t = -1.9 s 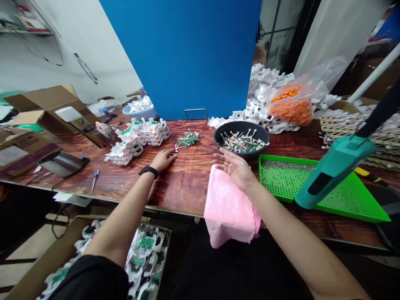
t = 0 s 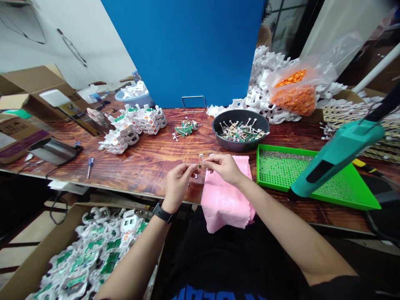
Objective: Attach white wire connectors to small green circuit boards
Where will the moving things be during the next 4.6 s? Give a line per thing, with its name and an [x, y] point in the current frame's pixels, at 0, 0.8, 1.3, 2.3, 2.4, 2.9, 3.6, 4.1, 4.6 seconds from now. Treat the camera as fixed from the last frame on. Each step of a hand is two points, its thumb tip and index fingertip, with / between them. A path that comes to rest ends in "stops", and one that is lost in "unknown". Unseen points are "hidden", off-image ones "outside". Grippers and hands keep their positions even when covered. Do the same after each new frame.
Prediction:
small circuit board with white wire: hidden [185, 175] [194, 173] hidden hidden hidden hidden hidden hidden
small circuit board with white wire: hidden [197, 168] [197, 168] [197, 168] [195, 166] [187, 170] [192, 170] hidden hidden
left hand: [196, 167]/[198, 170] [183, 177]/[185, 177] [195, 178]/[199, 177] [195, 169]/[197, 166] [194, 165]/[195, 167] [187, 171]/[189, 177] [189, 175]/[193, 174] [189, 168]/[190, 161] [194, 132]/[188, 119]
right hand: [203, 164]/[201, 165] [216, 148]/[216, 142] [199, 173]/[194, 171] [230, 133]/[233, 127] [226, 137]/[236, 127] [193, 172]/[190, 169] [195, 172]/[193, 172] [214, 140]/[212, 138] [199, 160]/[199, 161]

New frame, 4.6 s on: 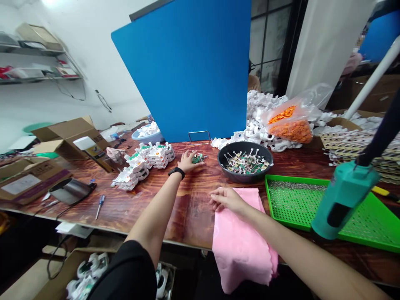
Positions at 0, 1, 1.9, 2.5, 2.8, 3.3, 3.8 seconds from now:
pile of small green wired circuit boards: [196, 158] [176, 208] stops
small bunch of green wired circuit boards: hidden [199, 168] [200, 168] [195, 191] [196, 192] hidden hidden
small circuit board with white wire: hidden hidden hidden hidden hidden [211, 193] [211, 205]
left hand: [203, 164]/[197, 152] [204, 156]/[200, 153] [202, 160]/[200, 159] [201, 182]/[200, 177] [203, 185]/[203, 185] [212, 185]/[209, 188] [208, 204]/[211, 206]

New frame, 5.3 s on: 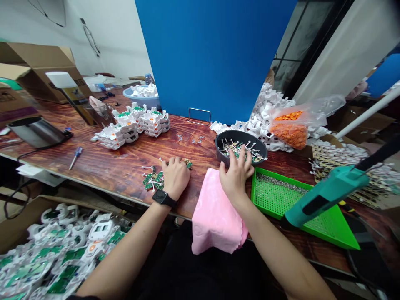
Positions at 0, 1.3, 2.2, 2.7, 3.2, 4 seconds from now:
small circuit board with white wire: hidden hidden hidden [193, 185] [193, 183] [203, 182]
left hand: [188, 168]/[187, 167] [200, 182]/[202, 184] [190, 187]/[190, 175] [185, 183]/[195, 174] [192, 185]/[194, 180] [200, 188]/[201, 183]
right hand: [226, 164]/[230, 151] [204, 176]/[203, 177] [238, 152]/[239, 148] unknown

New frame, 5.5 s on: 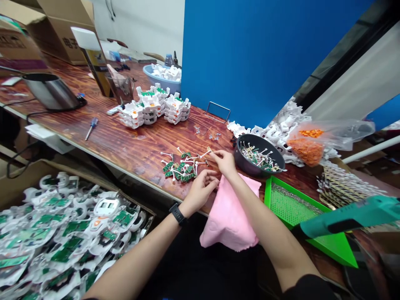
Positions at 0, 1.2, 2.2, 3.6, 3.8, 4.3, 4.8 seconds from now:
small circuit board with white wire: [208, 152] [225, 186] hidden hidden hidden hidden hidden
small circuit board with white wire: hidden [209, 162] [209, 160] [265, 148] hidden hidden hidden
small circuit board with white wire: hidden hidden hidden hidden hidden [209, 161] [223, 181]
left hand: [219, 181]/[217, 176] [226, 186]/[224, 192] [222, 181]/[220, 190] [222, 180]/[223, 176] [224, 186]/[225, 183] [224, 185]/[224, 186] [219, 177]/[221, 185]
right hand: [211, 153]/[211, 156] [229, 189]/[225, 185] [213, 160]/[209, 159] [261, 152]/[261, 148] [225, 160]/[225, 162] [212, 164]/[215, 172] [227, 181]/[225, 187]

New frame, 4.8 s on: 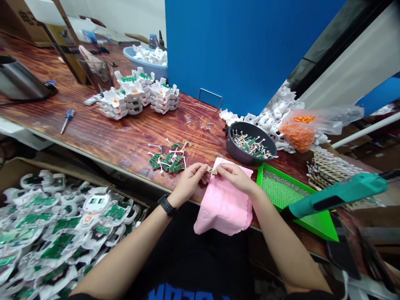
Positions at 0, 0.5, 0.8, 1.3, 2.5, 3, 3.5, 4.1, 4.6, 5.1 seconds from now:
small circuit board with white wire: [212, 171] [210, 170] [219, 155] hidden hidden hidden hidden hidden hidden hidden
small circuit board with white wire: hidden hidden hidden hidden [210, 166] [210, 168] [232, 146] hidden hidden hidden
left hand: [208, 167]/[210, 174] [207, 166]/[209, 174] [205, 163]/[210, 169] [217, 181]/[215, 186] [207, 165]/[210, 170] [207, 166]/[208, 173] [206, 164]/[209, 170] [209, 169]/[210, 176] stops
right hand: [216, 171]/[214, 177] [214, 171]/[214, 178] [228, 158]/[225, 162] [199, 162]/[198, 158] [220, 171]/[217, 169] [215, 172]/[213, 168] [239, 150]/[238, 146] [213, 157]/[207, 157] [204, 163]/[204, 155] [206, 153]/[204, 148]

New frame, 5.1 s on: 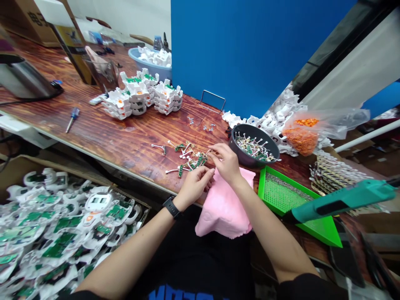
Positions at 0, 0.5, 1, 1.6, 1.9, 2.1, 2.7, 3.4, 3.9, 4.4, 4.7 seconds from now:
small circuit board with white wire: [209, 153] [215, 166] [216, 171] [216, 170] [261, 142] hidden hidden hidden hidden hidden hidden
small circuit board with white wire: hidden hidden hidden hidden hidden hidden hidden hidden hidden [213, 159] [213, 171]
left hand: [214, 171]/[214, 178] [208, 166]/[211, 173] [214, 170]/[213, 177] [214, 170]/[213, 177] [216, 172]/[214, 179] [216, 173]/[214, 179] [220, 178]/[217, 172] [217, 175]/[215, 178] [220, 179]/[216, 178] [214, 171]/[214, 177] [212, 168]/[212, 178]
right hand: [209, 155]/[207, 150] [218, 166]/[215, 158] [221, 168]/[215, 163] [220, 170]/[216, 163] [253, 141]/[261, 133] [224, 152]/[224, 146] [220, 163]/[219, 162] [217, 168]/[218, 168] [239, 148]/[240, 138] [220, 165]/[217, 165] [222, 172]/[217, 171]

